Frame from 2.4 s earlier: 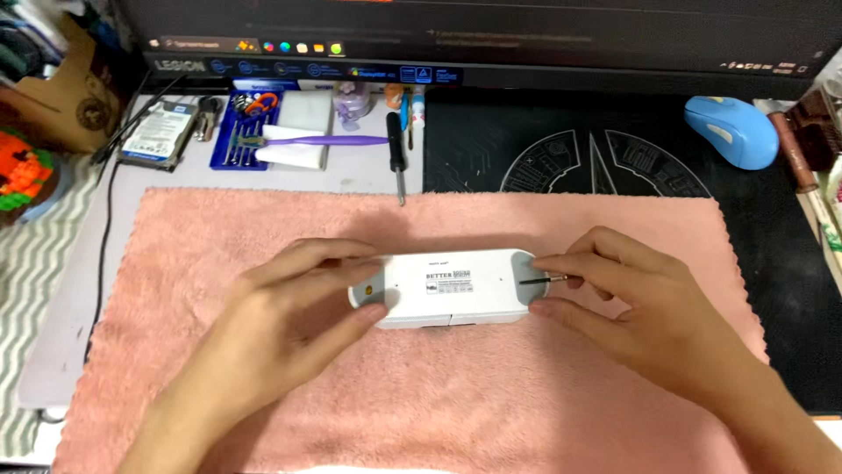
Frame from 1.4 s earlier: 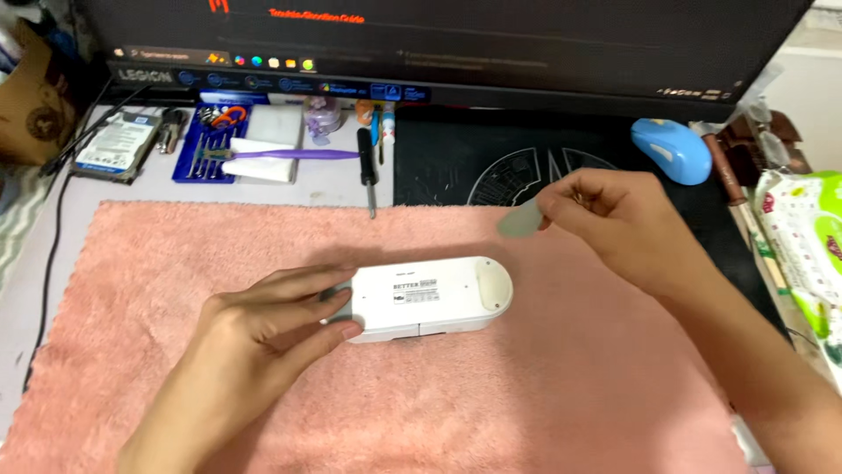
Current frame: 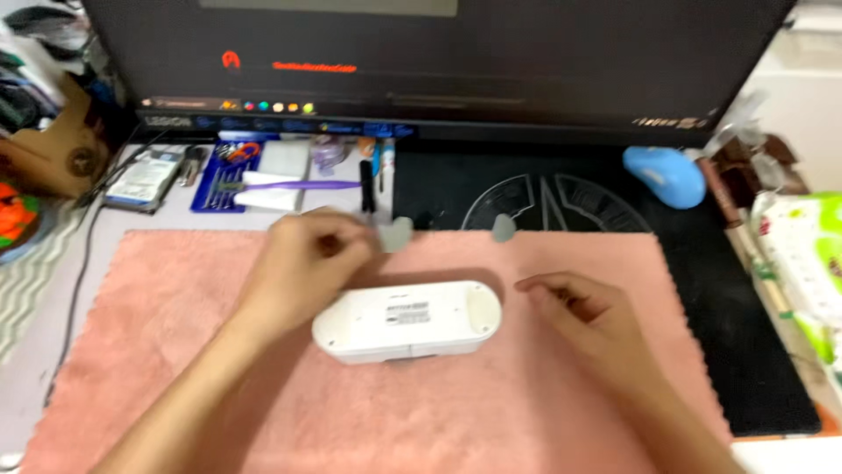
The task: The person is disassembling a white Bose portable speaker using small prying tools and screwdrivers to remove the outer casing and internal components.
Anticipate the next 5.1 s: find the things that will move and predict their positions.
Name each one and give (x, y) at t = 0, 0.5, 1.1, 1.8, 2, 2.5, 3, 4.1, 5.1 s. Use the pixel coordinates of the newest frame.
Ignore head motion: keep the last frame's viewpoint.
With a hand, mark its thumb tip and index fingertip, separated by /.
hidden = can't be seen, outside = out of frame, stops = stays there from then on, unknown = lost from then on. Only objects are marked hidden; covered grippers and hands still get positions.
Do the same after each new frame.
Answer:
small silver screwdriver: hidden (574, 318) (534, 230) (496, 218) (492, 218) (500, 250) (490, 276) (484, 279) (483, 282)
plain gray rubber pad: (503, 228) (503, 228) (504, 226) (501, 209) stops
gray rubber pad with yellow sticker: (395, 234) (436, 225) (476, 215) stops
left hand: (355, 247)/(375, 252) (485, 223)/(473, 224) (357, 368)/(339, 268) (372, 363)/(349, 279) (372, 362)/(349, 276) (371, 361)/(349, 279) (374, 366)/(353, 285) stops
right hand: (540, 291)/(523, 288) (538, 305)/(533, 301) (510, 242)/(513, 216) (472, 229)/(480, 202) (467, 224)/(472, 204) (501, 251)/(485, 246) (494, 269)/(534, 283) (506, 259)/(543, 271) (482, 270)/(559, 282)

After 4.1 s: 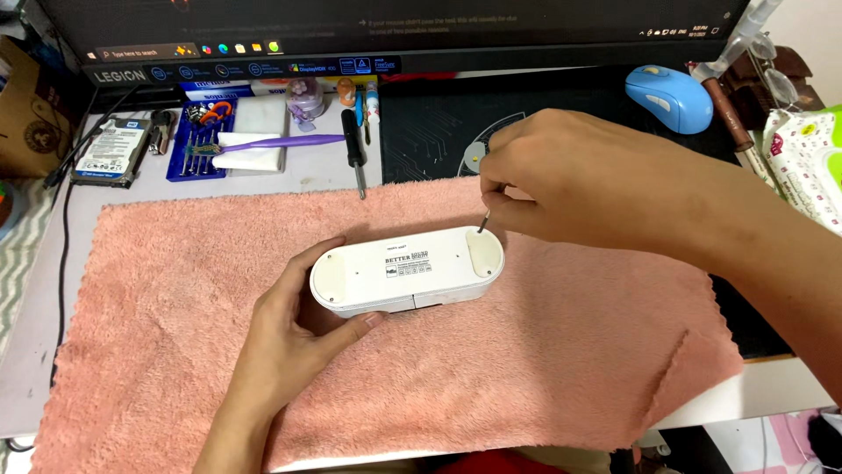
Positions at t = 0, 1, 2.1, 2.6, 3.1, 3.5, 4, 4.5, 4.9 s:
left hand: (378, 321)/(351, 239) (377, 319)/(350, 237) (372, 322)/(345, 237) (376, 323)/(349, 238) (380, 323)/(357, 236) (374, 321)/(351, 232) (377, 321)/(350, 235) (376, 322)/(348, 236) (449, 244)/(452, 217)
right hand: (509, 196)/(550, 204) (484, 210)/(567, 214) (524, 199)/(537, 217) (544, 176)/(553, 209) (563, 185)/(548, 193) (494, 192)/(515, 214) (542, 175)/(527, 203) (526, 189)/(530, 207) (515, 197)/(522, 218)

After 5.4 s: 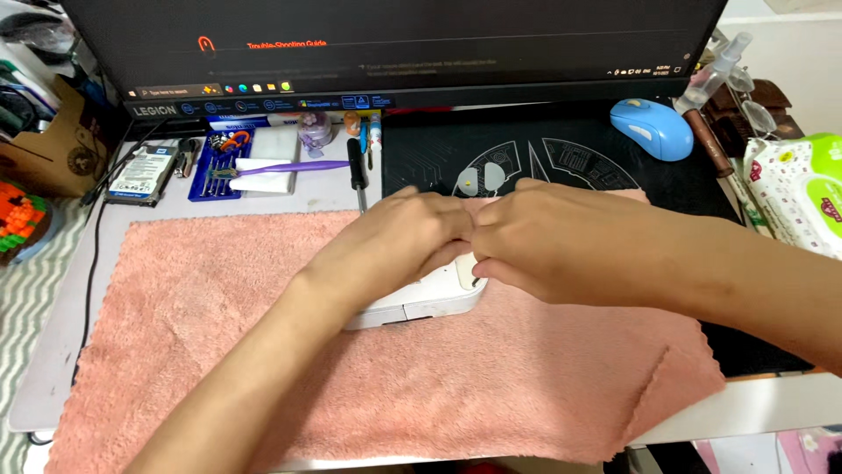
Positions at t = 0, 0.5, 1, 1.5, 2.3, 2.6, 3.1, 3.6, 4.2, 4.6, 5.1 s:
small silver screwdriver: (478, 278) (478, 281) (477, 284) hidden hidden hidden (478, 283) (478, 282) (477, 281) (477, 284) (540, 234)
left hand: (474, 250)/(464, 256) (481, 248)/(495, 218) (454, 240)/(472, 225) (457, 247)/(458, 235) (454, 238)/(454, 243) (459, 240)/(461, 245) (472, 247)/(464, 237) (461, 238)/(463, 238) (445, 279)/(457, 271) (477, 301)/(480, 288) (475, 289)/(465, 300)
right hand: (477, 276)/(514, 273) (493, 260)/(525, 281) (506, 254)/(519, 279) (508, 269)/(509, 287) (508, 262)/(510, 259) (499, 270)/(519, 283) (486, 285)/(508, 276) (493, 258)/(503, 282) (507, 226)/(524, 269) (508, 252)/(511, 285) (550, 254)/(544, 240)

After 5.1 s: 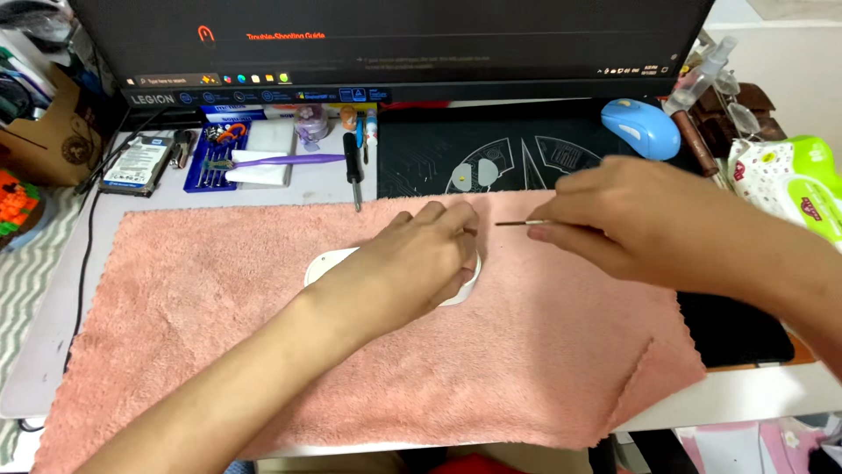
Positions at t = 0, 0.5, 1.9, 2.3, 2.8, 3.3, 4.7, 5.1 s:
small silver screwdriver: (529, 222) (537, 231) (438, 243) (465, 229) (464, 229) (461, 232) (560, 234) (565, 236)
left hand: (466, 276)/(456, 287) (448, 249)/(429, 259) (390, 208)/(397, 195) (405, 213)/(427, 213) (451, 223)/(447, 232) (456, 231)/(460, 238) (423, 174)/(419, 181) (419, 179)/(428, 175)
right hand: (537, 241)/(532, 229) (537, 248)/(525, 242) (470, 235)/(470, 237) (482, 227)/(471, 228) (478, 225)/(523, 231) (458, 222)/(484, 224) (561, 238)/(553, 234) (572, 246)/(554, 238)

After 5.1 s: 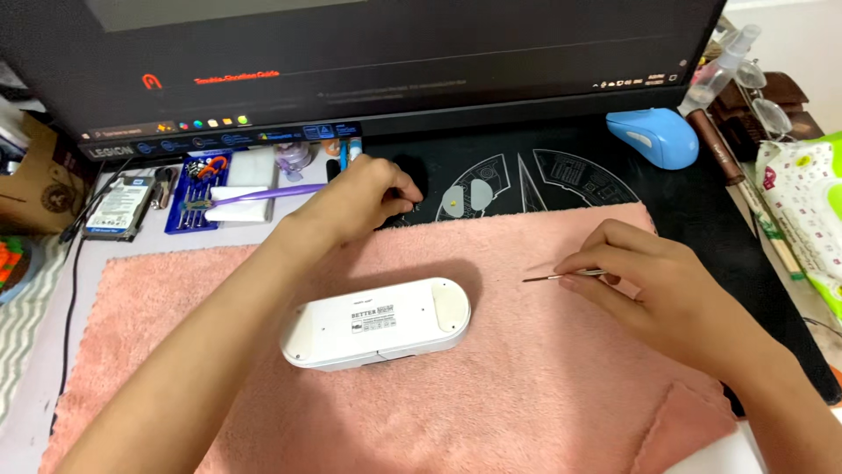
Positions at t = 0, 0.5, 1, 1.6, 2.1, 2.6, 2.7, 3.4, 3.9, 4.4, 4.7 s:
small silver screwdriver: (566, 275) (450, 267) (242, 302) (236, 303) (242, 319) (264, 313) (261, 314) (283, 291) (284, 312) (276, 313) (272, 319)
left hand: (407, 206)/(417, 201) (273, 255)/(301, 240) (270, 370)/(268, 325) (279, 370)/(276, 320) (281, 370)/(273, 323) (287, 372)/(279, 327) (284, 373)/(279, 330) (276, 380)/(273, 324) (294, 371)/(285, 313) (296, 375)/(283, 317) (289, 381)/(275, 326)
right hand: (574, 287)/(553, 277) (449, 262)/(432, 270) (236, 309)/(232, 299) (229, 308)/(231, 298) (235, 302)/(235, 293) (260, 291)/(297, 292) (242, 300)/(276, 292) (284, 321)/(310, 287) (318, 281)/(312, 288) (277, 292)/(301, 291) (265, 305)/(297, 295)

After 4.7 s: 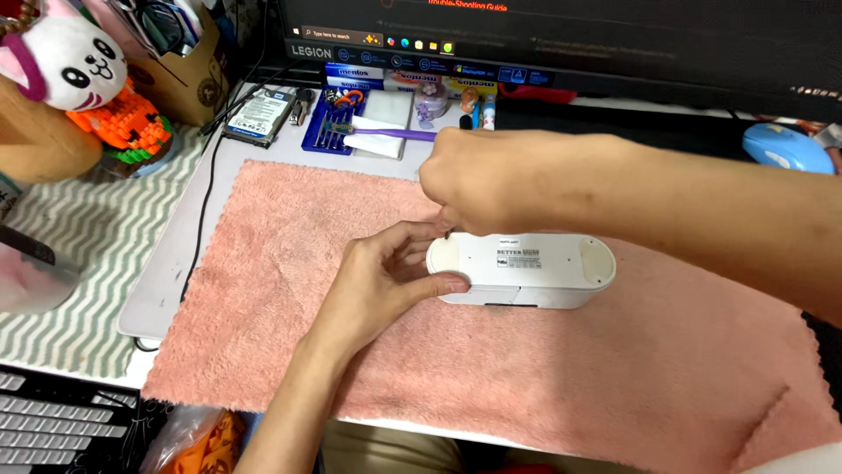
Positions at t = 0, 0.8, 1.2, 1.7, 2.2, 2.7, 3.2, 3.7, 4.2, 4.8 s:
white portable speaker: (520, 267) (524, 267) (522, 267) (521, 266) (521, 266) (521, 266) (520, 268) (519, 281) (517, 283) (509, 293)
small silver screwdriver: (447, 233) (449, 231) (448, 230) (446, 228) (447, 226) (447, 228) (442, 223) (448, 266) (444, 269) (444, 271)
left hand: (458, 291)/(441, 242) (464, 291)/(449, 233) (457, 292)/(444, 239) (456, 296)/(443, 240) (459, 298)/(443, 234) (460, 299)/(444, 236) (463, 292)/(448, 237) (463, 293)/(447, 255) stops
right hand: (441, 219)/(480, 216) (463, 226)/(484, 214) (458, 225)/(469, 216) (451, 220)/(469, 217) (446, 222)/(478, 212) (439, 229)/(464, 222) (457, 213)/(481, 224) (450, 261)/(442, 247) (441, 270)/(444, 253) (480, 248)/(479, 264)

